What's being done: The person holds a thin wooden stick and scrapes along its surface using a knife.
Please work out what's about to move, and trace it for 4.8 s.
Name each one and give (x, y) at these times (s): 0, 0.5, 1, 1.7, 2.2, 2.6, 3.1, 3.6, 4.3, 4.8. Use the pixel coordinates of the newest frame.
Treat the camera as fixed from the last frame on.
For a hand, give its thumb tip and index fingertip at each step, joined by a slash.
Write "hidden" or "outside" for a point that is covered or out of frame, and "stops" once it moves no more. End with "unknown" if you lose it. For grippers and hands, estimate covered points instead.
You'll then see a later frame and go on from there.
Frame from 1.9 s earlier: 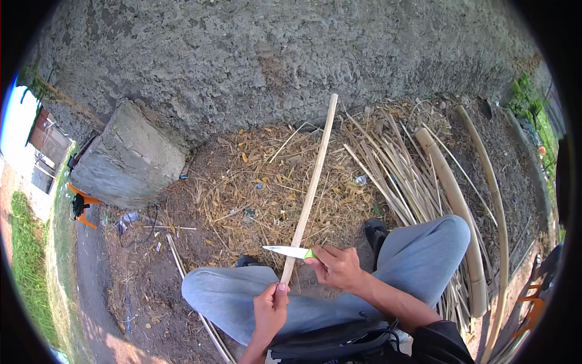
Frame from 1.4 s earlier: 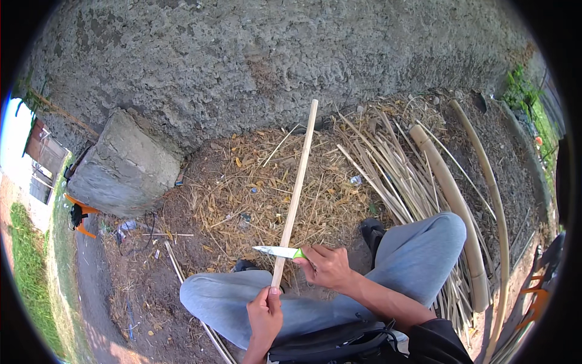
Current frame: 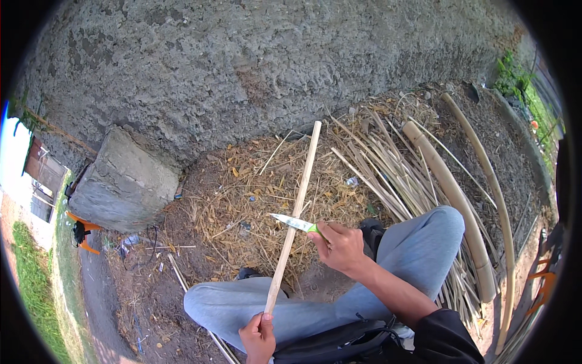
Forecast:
thin flat wooden stick: (295, 218) (284, 223) (289, 236) (290, 230) (288, 243) (290, 248) (302, 260) (268, 226) (286, 226) (286, 235)
knife with green handle: (309, 227) (291, 246) (316, 203) (290, 252) (320, 201) (326, 197) (350, 179) (318, 224) (289, 263) (301, 235)
left hand: (267, 315)/(268, 316) (264, 319)/(267, 323) (264, 331)/(266, 338) (263, 330)/(265, 335) (258, 340)/(259, 343) (258, 344)/(259, 346) (257, 353)/(259, 355) (257, 324)/(265, 332) (271, 305)/(277, 321) (270, 313)/(275, 329)
right hand: (311, 232)/(318, 225) (298, 244)/(305, 238) (317, 213)/(324, 209) (301, 250)/(309, 245) (323, 209)/(328, 206) (325, 209)/(331, 204) (342, 187)/(347, 190) (318, 232)/(320, 227) (293, 271)/(300, 260) (297, 254)/(304, 245)

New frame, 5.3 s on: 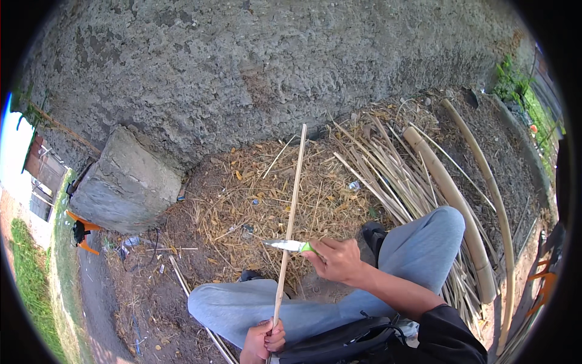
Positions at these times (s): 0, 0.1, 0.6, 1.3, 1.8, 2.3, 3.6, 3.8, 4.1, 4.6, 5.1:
thin flat wooden stick: (289, 232) (286, 230) (294, 229) (296, 237) (298, 245) (297, 242) (276, 220) (279, 223) (289, 221) (310, 228) (306, 245)
knife with green handle: (302, 247) (290, 278) (292, 277) (314, 230) (320, 218) (318, 212) (313, 243) (304, 262) (294, 273) (311, 235) (336, 193)
left hand: (271, 317)/(274, 333) (271, 317)/(273, 332) (271, 318)/(271, 333) (272, 321)/(274, 334) (271, 328)/(272, 341) (269, 328)/(271, 341) (264, 314)/(274, 325) (270, 309)/(279, 322) (276, 309)/(285, 321) (276, 320)/(283, 335) (269, 337)/(274, 352)
right hand: (306, 253)/(313, 244) (298, 277)/(304, 267) (299, 277)/(304, 266) (315, 241)/(322, 233) (319, 230)/(326, 226) (319, 222)/(326, 217) (313, 253)/(316, 247) (307, 268)/(311, 256) (298, 281)/(303, 268) (316, 235)/(323, 229) (335, 205)/(340, 201)

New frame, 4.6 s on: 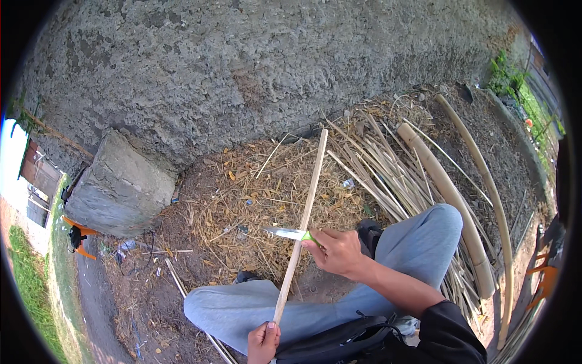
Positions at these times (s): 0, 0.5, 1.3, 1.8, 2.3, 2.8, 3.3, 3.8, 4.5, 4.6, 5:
thin flat wooden stick: (303, 228) (300, 245) (296, 261) (285, 252) (291, 251) (303, 255) (304, 257) (303, 254) (302, 259) (305, 257) (312, 258)
knife with green handle: (304, 236) (328, 193) (337, 190) (346, 192) (308, 239) (365, 173) (339, 203) (355, 188) (337, 198) (348, 187) (358, 174)
left hand: (272, 323)/(279, 337) (266, 340)/(271, 354) (262, 352)/outside (258, 346)/(263, 357) (261, 345)/(265, 356) (263, 347)/(267, 355) (264, 346)/(266, 354) (265, 347)/(270, 354) stops
right hand: (308, 236)/(316, 229) (327, 205)/(333, 200) (335, 197)/(341, 194) (347, 196)/(345, 199) (309, 248)/(315, 235) (356, 179)/(350, 188) (324, 213)/(326, 216) (343, 197)/(341, 208) (326, 206)/(322, 209) (335, 195)/(329, 202) (343, 179)/(343, 185)

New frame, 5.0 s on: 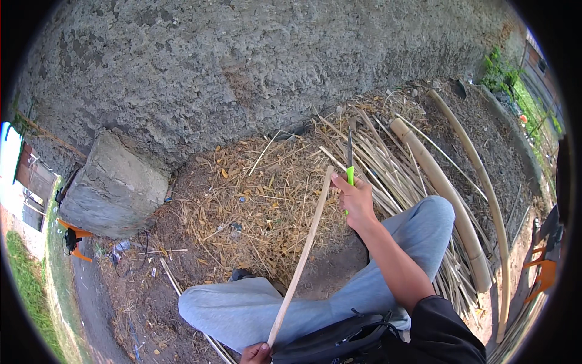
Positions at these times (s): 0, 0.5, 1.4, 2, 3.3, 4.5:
thin flat wooden stick: (306, 255) (308, 253) (310, 252) (276, 225) (271, 214) (271, 237)
knife with green handle: (350, 169) (357, 169) (366, 169) (330, 189) (287, 272) (279, 270)
left hand: (263, 343)/(269, 351) (268, 342)/(275, 348) (269, 340)/(276, 343) (255, 326)/(265, 334) (271, 300)/(276, 299) (267, 297)/(278, 314)
right hand: (334, 174)/(335, 180) (348, 172)/(347, 183) (352, 171)/(349, 177) (321, 205)/(325, 205) (292, 276)/(302, 271) (282, 277)/(297, 268)

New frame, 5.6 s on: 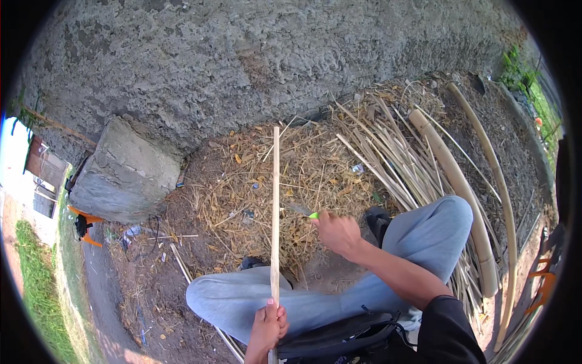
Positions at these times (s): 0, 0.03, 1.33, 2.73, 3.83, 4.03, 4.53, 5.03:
thin flat wooden stick: (276, 235) (271, 234) (283, 221) (275, 224) (270, 219) (266, 219) (276, 225) (279, 227)
knife with green handle: (311, 215) (308, 218) (290, 265) (285, 250) (289, 250) (283, 252) (292, 241) (295, 236)
left hand: (269, 295)/(277, 315) (267, 295)/(276, 314) (278, 290)/(287, 305) (276, 287)/(282, 301) (272, 285)/(282, 301) (269, 285)/(278, 300) (275, 285)/(284, 301) (276, 293)/(285, 310)
right hand: (308, 224)/(322, 224) (307, 226)/(321, 226) (291, 272)/(308, 264) (285, 259)/(302, 251) (286, 260)/(303, 253) (283, 259)/(301, 253) (290, 249)/(307, 246) (297, 239)/(311, 234)

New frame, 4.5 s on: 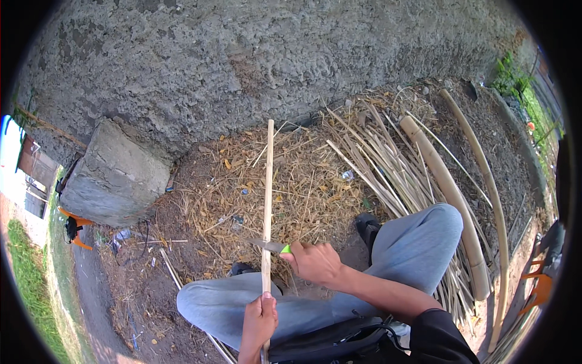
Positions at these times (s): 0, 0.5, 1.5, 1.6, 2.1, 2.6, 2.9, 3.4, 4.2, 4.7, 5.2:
thin flat wooden stick: (266, 232) (269, 235) (270, 228) (269, 229) (272, 242) (306, 268) (271, 266) (293, 268) (302, 267) (276, 248) (271, 244)
knife with green handle: (283, 248) (286, 244) (284, 250) (285, 244) (303, 211) (343, 186) (341, 179) (349, 172) (358, 170) (347, 179) (292, 241)
left hand: (266, 292)/(274, 308) (267, 301)/(276, 317) (270, 314)/(278, 325) (269, 317)/(275, 327) (256, 336)/(259, 350) (255, 361)/outside (243, 356)/outside (252, 350)/(251, 360) (252, 350)/(255, 352) (250, 343)/(252, 347) (254, 342)/(255, 347)
right hand: (281, 257)/(297, 253) (287, 247)/(302, 242) (284, 258)/(300, 253) (289, 245)/(304, 243) (305, 212)/(319, 216) (338, 186)/(345, 196) (342, 179)/(343, 199) (339, 180)/(337, 180) (336, 183)/(332, 175) (338, 186)/(338, 182) (292, 249)/(307, 242)

